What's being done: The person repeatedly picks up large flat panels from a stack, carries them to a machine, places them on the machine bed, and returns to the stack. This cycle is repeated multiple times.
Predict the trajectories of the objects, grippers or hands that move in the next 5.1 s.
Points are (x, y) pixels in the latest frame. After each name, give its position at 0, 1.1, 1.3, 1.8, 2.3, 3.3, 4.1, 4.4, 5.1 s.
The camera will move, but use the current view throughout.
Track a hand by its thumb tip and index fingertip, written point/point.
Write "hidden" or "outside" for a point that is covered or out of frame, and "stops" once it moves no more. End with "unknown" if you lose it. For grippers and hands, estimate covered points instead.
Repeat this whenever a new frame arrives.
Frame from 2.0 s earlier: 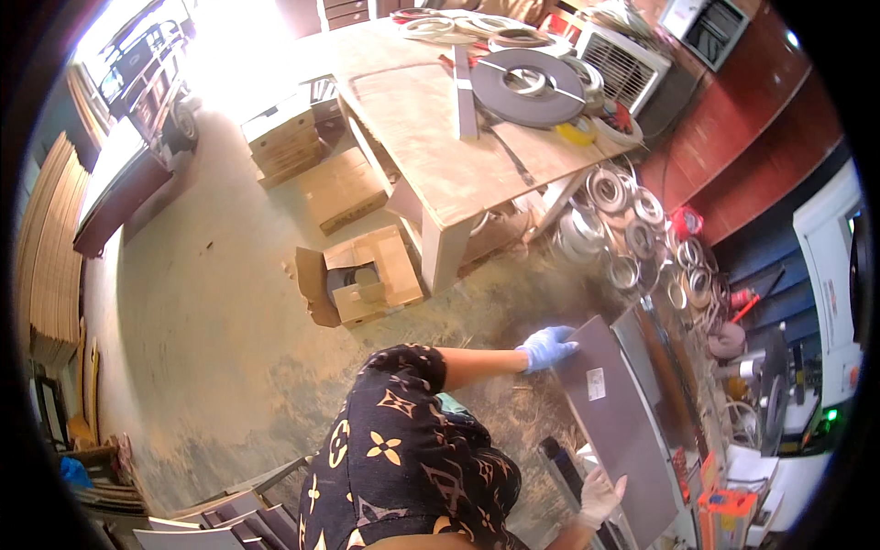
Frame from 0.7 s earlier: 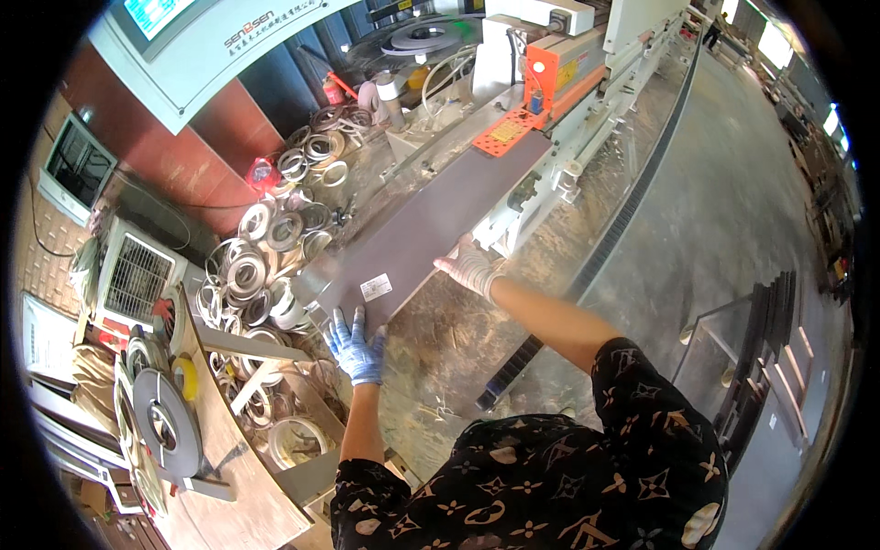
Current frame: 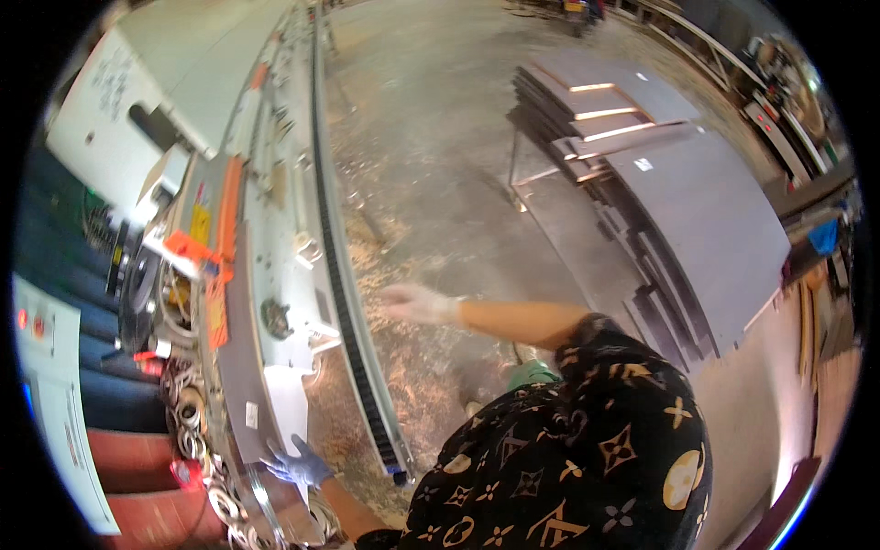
grey oblong panel with label: (241, 351) (452, 31) (452, 31) hidden hidden hidden hidden hidden hidden
narrow grey strip: (622, 140) (650, 129) (626, 122) (555, 211) (389, 391) (259, 421) (238, 370) (239, 293) (239, 293)
grey Z-shaped panel: (584, 91) (584, 91) (584, 91) (584, 91) (584, 91) (584, 91) (584, 91) (584, 91) (594, 109)
left hand: (295, 439)/(272, 443) (438, 285)/(412, 273) (473, 276)/(447, 263) (491, 268)/(475, 258) outside/(350, 531) (306, 521)/(286, 525) (281, 492)/(267, 498) (316, 413)/(294, 419) (390, 256)/(367, 248)
right hand: (392, 314)/(388, 295) (602, 134)/(598, 140) (581, 153)/(584, 156) (584, 188)/(568, 193) (406, 353)/(399, 371) (246, 438)/(249, 417) (399, 293)/(395, 289) (601, 156)/(602, 161) (658, 131)/(651, 133)

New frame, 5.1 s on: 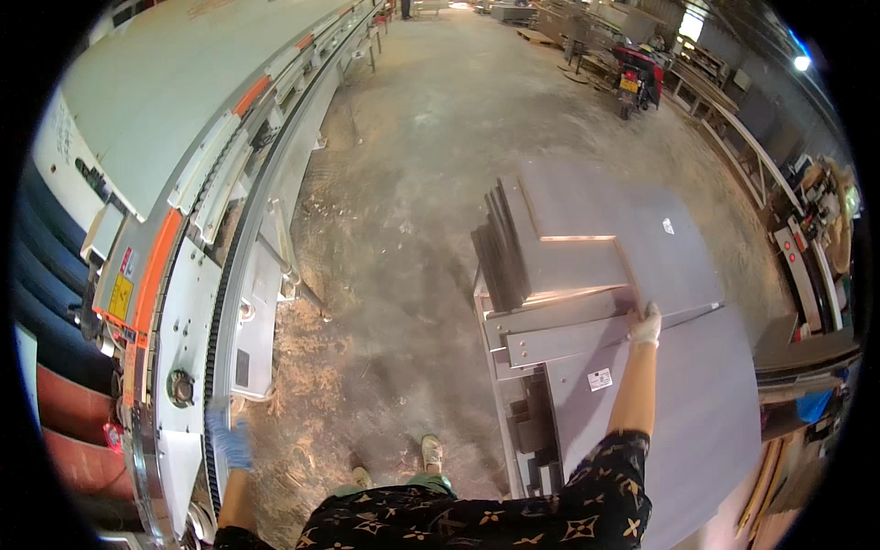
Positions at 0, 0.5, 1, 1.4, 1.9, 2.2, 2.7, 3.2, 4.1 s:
grey Z-shaped panel: (577, 250) (566, 347) (559, 379) (448, 345) (235, 411) (203, 438) (186, 412) (188, 401) (195, 317)
left hand: (239, 415)/(222, 399) (488, 326)/(498, 332) (436, 440)/(450, 421) (377, 478)/(377, 455) outside/(247, 524) (221, 535)/(224, 527) (190, 489)/(194, 484) (184, 481)/(191, 479) (179, 400)/(187, 394)
right hand: (652, 302)/(642, 301) (540, 457)/(532, 444) (612, 492)/(597, 473) (583, 416)/(556, 376) (350, 402)/(336, 393) (270, 403)/(267, 402) (225, 388)/(229, 386) (236, 367)/(242, 366) (234, 304)/(241, 307)

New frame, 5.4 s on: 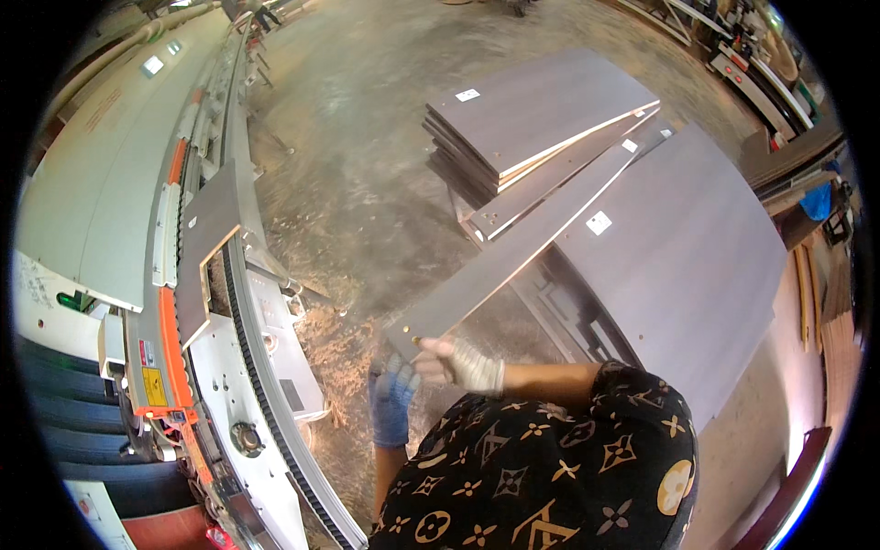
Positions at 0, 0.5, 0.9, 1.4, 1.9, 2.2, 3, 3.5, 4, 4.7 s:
long narrow grey strip: (523, 241) (450, 272) (400, 348) (312, 489) outside outside (250, 546) (215, 486) (215, 486) hidden
large grey panel: (674, 268) (674, 268) (674, 268) (674, 268) (674, 268) (674, 268) (674, 268) (674, 268) (706, 292) (681, 382)
left hand: (381, 376)/(380, 364) (383, 392)/(345, 367) (372, 413)/(341, 365) (350, 495)/(312, 470) outside outside (261, 534)/(248, 532) (287, 486)/(273, 479) (458, 453)/(449, 437) (569, 363)/(552, 359)
right hand: (427, 335)/(422, 336) (420, 299)/(433, 312) (459, 284)/(438, 295) (351, 473)/(348, 470) (359, 481)/(358, 472) (361, 479)/(362, 468) (364, 469)/(367, 459) (581, 419)/(589, 412) (689, 416)/(684, 409) (722, 461)/(715, 459)

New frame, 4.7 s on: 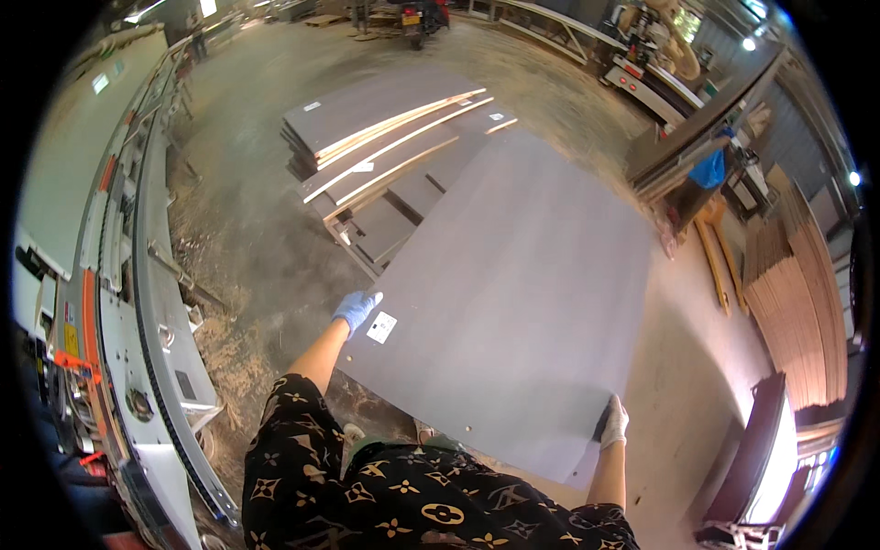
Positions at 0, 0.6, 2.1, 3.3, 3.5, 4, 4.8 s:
large grey panel: (509, 302) (414, 380) (221, 523) (161, 399) stops
grey rectangular panel with label: hidden hidden (540, 225) (540, 225) (540, 225) (555, 236) (557, 233)
left hand: (380, 295)/(373, 300) (286, 458)/(289, 459) outside (356, 515)/(357, 513) (363, 499)/(361, 493) (389, 489)/(387, 488) (381, 474)/(375, 469)
right hand: (616, 397)/(607, 398) (596, 419)/(584, 415) (316, 479)/(320, 484) (539, 400)/(534, 394) (583, 348)/(573, 345) (573, 314)/(575, 307) (508, 334)/(524, 319)

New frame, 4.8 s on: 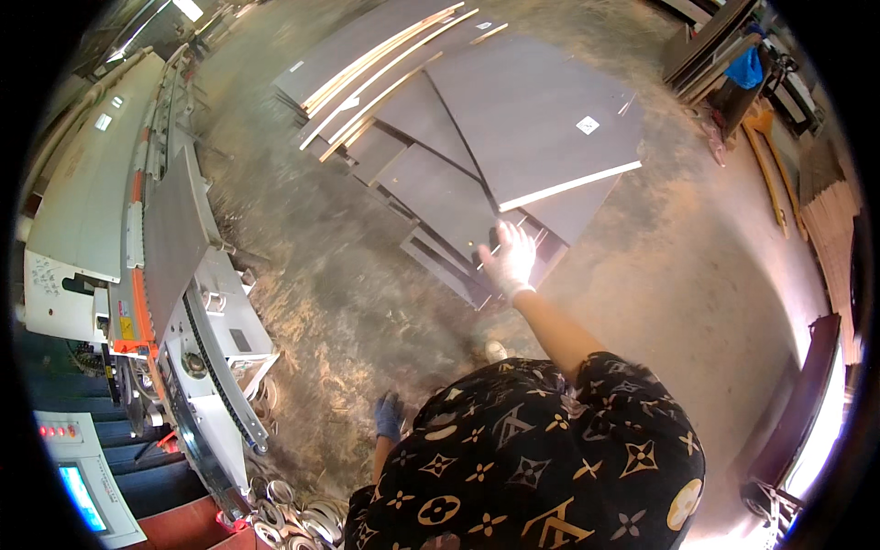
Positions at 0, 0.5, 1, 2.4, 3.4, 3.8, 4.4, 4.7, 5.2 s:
grey rectangular panel with label: (533, 124) (525, 109) (519, 199) (218, 362) (148, 229) stops
plain grey panel: (433, 126) (433, 126) (433, 126) hidden (502, 120) (490, 127) (443, 246) (319, 250) (228, 351)
left hand: (391, 393)/(388, 388) (395, 387)/(393, 381) (443, 278)/(446, 275) (214, 411)/(219, 410) (231, 329)/(229, 325) (337, 265)/(340, 257) (369, 260)/(381, 256) (255, 319)/(264, 309) (218, 431)/(223, 425)
right hand: (495, 238)/(512, 221) (476, 179)/(473, 186) (572, 319)/(569, 325) (235, 302)/(240, 304) (567, 242)/(587, 255) (557, 251)/(555, 258) (602, 375)/(587, 370) (498, 256)/(485, 259) (285, 279)/(288, 284)

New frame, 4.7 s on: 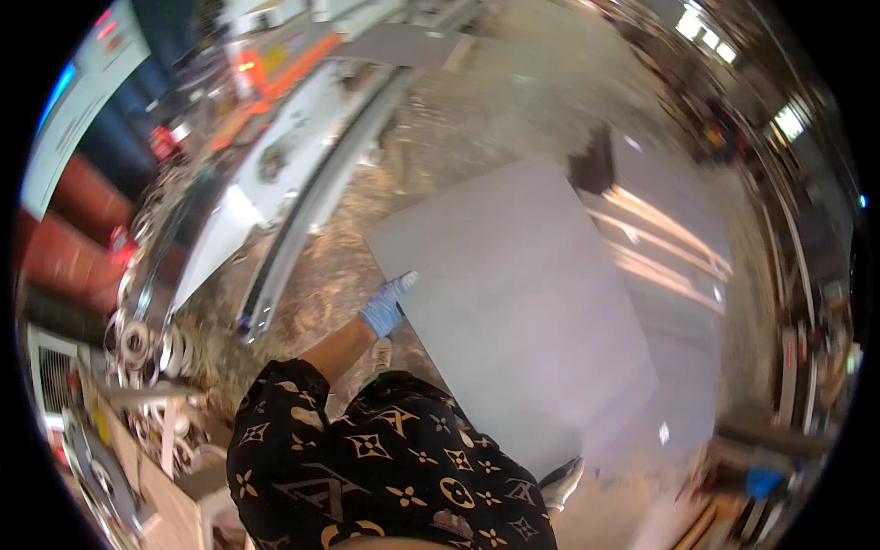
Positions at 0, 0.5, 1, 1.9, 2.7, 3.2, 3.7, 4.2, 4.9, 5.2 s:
plain grey panel: (516, 309) (325, 220) (306, 205) (397, 60) stops
grey drilled panel with label: (633, 382) (633, 382) (633, 382) (633, 382) (633, 399) (388, 305) (153, 245) (134, 229) (200, 173) (257, 164)
left hand: (412, 278)/(420, 272) (221, 250)/(230, 247) (217, 235)/(226, 232) (262, 204)/(255, 198) (505, 357)/(499, 360) (284, 311)/(287, 313) (190, 382)/(203, 385) (234, 358)/(209, 326) (198, 305)/(208, 302) (219, 248)/(224, 250)
right hand: (582, 459)/(569, 445) (455, 269)/(447, 270) (393, 249)/(422, 257) (544, 386)/(555, 390) (487, 412)/(481, 410) (512, 373)/(499, 362) (294, 221)/(290, 228) (278, 201)/(274, 210) (303, 173)/(303, 176) (414, 251)/(433, 239)

